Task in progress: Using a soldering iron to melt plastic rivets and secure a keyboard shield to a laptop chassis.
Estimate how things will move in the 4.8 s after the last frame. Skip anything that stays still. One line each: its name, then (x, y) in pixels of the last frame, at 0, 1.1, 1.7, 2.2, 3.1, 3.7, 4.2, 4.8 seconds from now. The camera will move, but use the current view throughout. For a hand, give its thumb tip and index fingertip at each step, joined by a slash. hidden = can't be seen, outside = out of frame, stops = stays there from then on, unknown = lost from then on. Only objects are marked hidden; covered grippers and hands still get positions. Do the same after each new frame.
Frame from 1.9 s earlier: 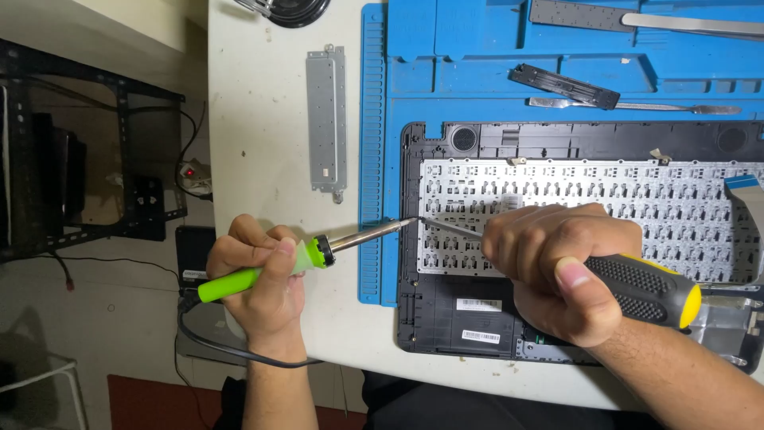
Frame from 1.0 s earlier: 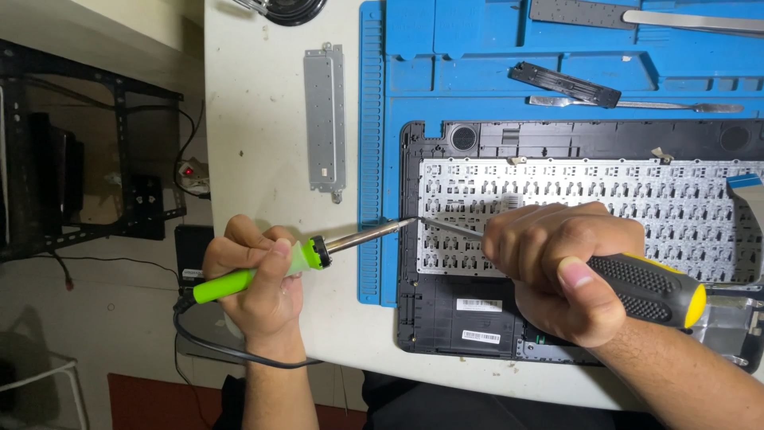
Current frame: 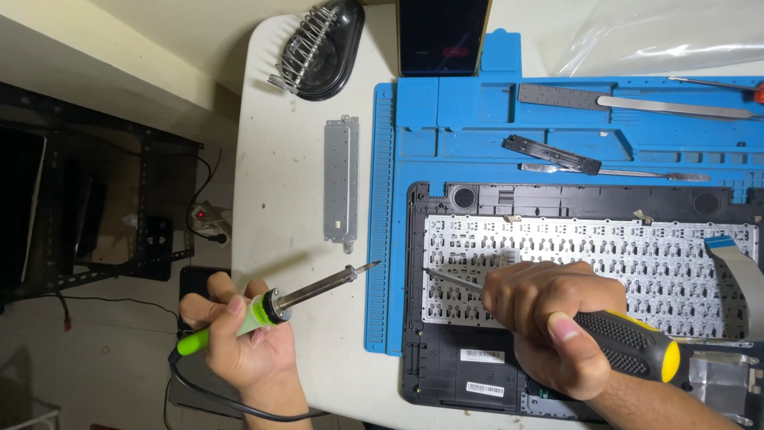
green-handled soldering iron: (270, 308) (273, 306) (275, 305) (275, 304) (256, 307) (260, 295) (260, 297) (316, 354)
black and yellow screwdriver: (555, 319) (561, 319) (560, 320) (559, 320) outside (645, 178) (579, 169) outside
black plastic strip: (552, 154) (552, 154) (552, 154) (552, 154) (552, 154) (552, 154) (533, 156) (737, 371)
left hand: (238, 301)/(222, 332) (244, 299)/(226, 333) (242, 303)/(226, 328) (243, 305)/(225, 330) (223, 306)/(208, 336) (223, 299)/(213, 320) (224, 291)/(207, 324) (270, 345)/(245, 376)
right hand: (551, 319)/(551, 342) (557, 317)/(553, 339) (557, 317)/(554, 340) (555, 318)/(553, 341) outside (637, 197)/(608, 142) (584, 188)/(572, 151) (741, 417)/(691, 378)

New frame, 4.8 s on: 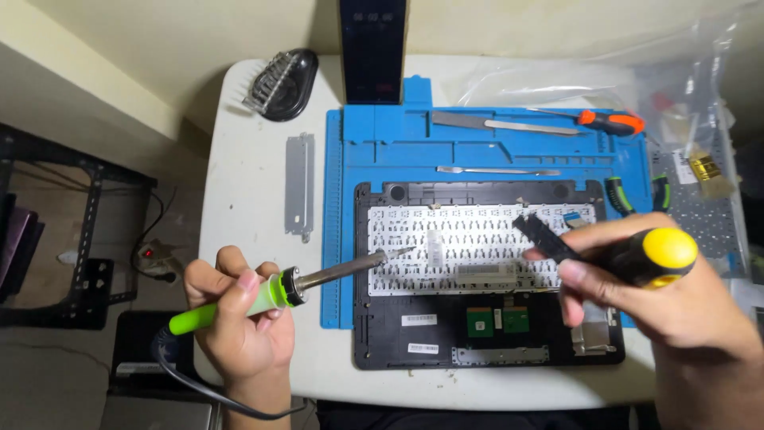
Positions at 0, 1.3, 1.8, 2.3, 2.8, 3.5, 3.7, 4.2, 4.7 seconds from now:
green-handled soldering iron: (286, 288) (357, 249) stops
black and yellow screwdriver: (636, 260) (586, 281) stops
black plastic strip: (549, 242) (514, 278) stops
left hand: (250, 279)/(228, 304) (334, 228)/(309, 244) stops
right hand: (560, 276)/(534, 260) (521, 297)/(500, 302) (524, 299)/(502, 299) (523, 299)/(502, 302) (521, 300)/(508, 305) (522, 301)/(506, 304) (521, 302)/(502, 304) (523, 304)/(518, 310) (522, 304)/(507, 306)

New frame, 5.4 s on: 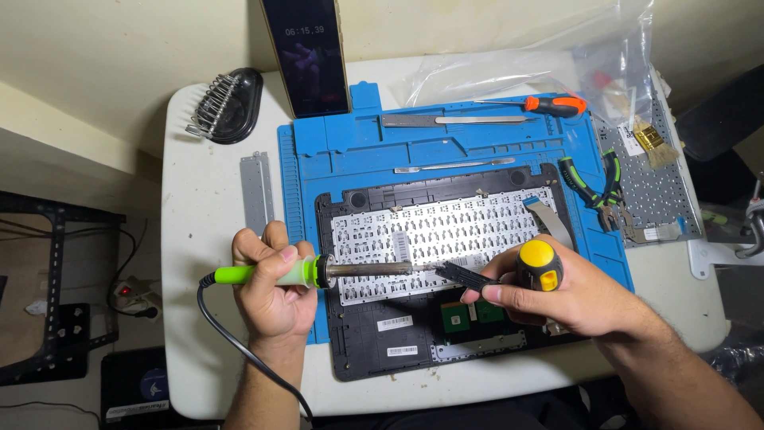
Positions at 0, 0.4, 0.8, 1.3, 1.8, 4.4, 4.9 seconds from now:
green-handled soldering iron: (318, 271) (318, 273) (318, 272) (319, 276) (319, 278) (169, 270) (223, 315)
black and yellow screwdriver: (536, 269) (536, 267) (535, 271) (535, 273) (531, 277) (472, 179) (430, 224)
black plastic strip: (472, 279) (474, 278) (474, 280) (472, 280) (471, 281) (453, 234) (453, 234)
left hand: (291, 255)/(267, 275) (290, 255)/(267, 276) (289, 255)/(266, 275) (288, 259)/(266, 277) (287, 260)/(265, 279) (142, 274)/(139, 298) (187, 310)/(167, 335)
right hand: (485, 298)/(484, 306) (483, 297)/(475, 301) (483, 298)/(478, 303) (482, 298)/(480, 305) (479, 300)/(472, 300) (497, 201)/(524, 231) (482, 218)/(461, 227)

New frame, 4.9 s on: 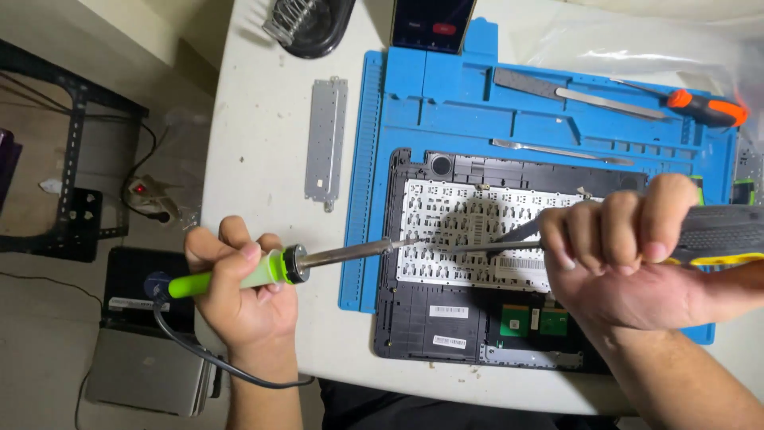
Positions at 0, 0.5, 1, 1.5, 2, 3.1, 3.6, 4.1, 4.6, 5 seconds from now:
green-handled soldering iron: (289, 265) (294, 279) (290, 283) (294, 283) (299, 284) (310, 294) stops
black and yellow screwdriver: (621, 239) (541, 234) (527, 243) (531, 263) (531, 258) (540, 252) stops
left hand: (252, 251)/(227, 274) (261, 271)/(237, 295) (257, 277)/(234, 302) (262, 277)/(238, 301) (267, 277)/(246, 300) (279, 296)/(260, 319) (283, 294)/(264, 315) stops
right hand: outside/(652, 251) (674, 227)/(562, 250) (637, 243)/(543, 259) (629, 288)/(532, 288) (635, 280)/(534, 284) (640, 267)/(538, 277) (634, 265)/(537, 277) stops

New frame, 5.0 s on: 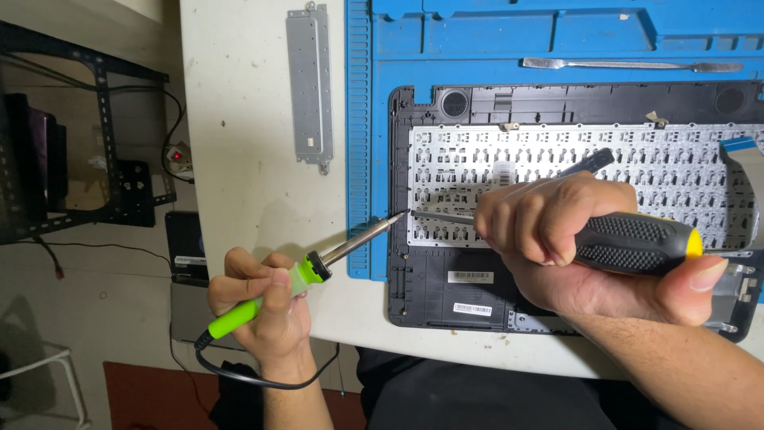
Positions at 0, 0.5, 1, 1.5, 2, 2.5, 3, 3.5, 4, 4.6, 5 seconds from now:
green-handled soldering iron: (310, 269) (311, 269) (307, 269) (306, 268) (309, 268) (310, 265) (311, 269) (308, 269) (303, 272) (288, 279) (286, 281)
left hand: (278, 274)/(263, 295) (278, 274)/(262, 295) (274, 270)/(259, 294) (274, 271)/(258, 293) (278, 271)/(260, 294) (277, 270)/(261, 292) (278, 273)/(261, 296) (274, 271)/(257, 295) (270, 273)/(253, 298) (252, 280)/(241, 304) (251, 282)/(240, 303)
right hand: (705, 273)/(561, 264) (705, 274)/(560, 263) (696, 269)/(557, 261) (696, 283)/(552, 270) (693, 276)/(552, 270) (695, 278)/(554, 269) (694, 272)/(556, 268) (686, 275)/(555, 270) (691, 275)/(554, 270) (736, 310)/(555, 276) (738, 286)/(555, 274)

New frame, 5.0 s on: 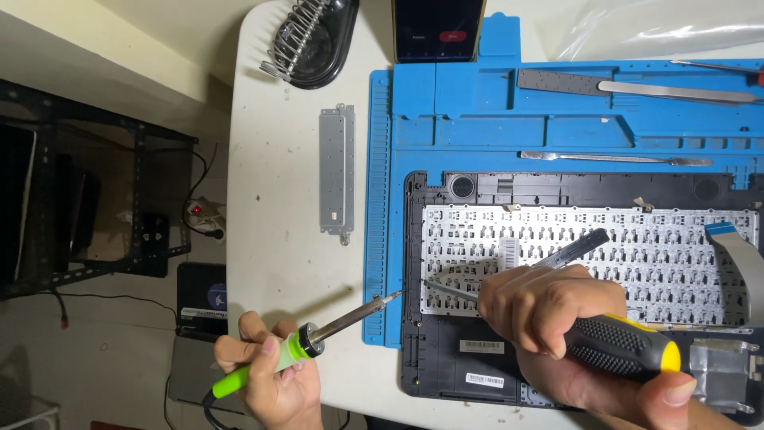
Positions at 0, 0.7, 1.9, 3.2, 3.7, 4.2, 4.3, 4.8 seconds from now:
green-handled soldering iron: (303, 343) (303, 343) (302, 342) (300, 344) (300, 346) (300, 344) (302, 345) (317, 357)
black and yellow screwdriver: (557, 325) (559, 324) (557, 335) (541, 374) (543, 389) (541, 386) stops
left hand: (270, 344)/(258, 365) (269, 346)/(258, 366) (269, 345)/(256, 366) (264, 348)/(252, 367) (265, 350)/(251, 369) (266, 349)/(252, 370) (267, 348)/(252, 369) (288, 364)/(270, 372)
right hand: (685, 386)/(558, 353) (686, 383)/(559, 352) (684, 405)/(556, 362) outside/(559, 393) outside/(557, 409) outside/(555, 407) outside/(552, 406) outside/(546, 401)

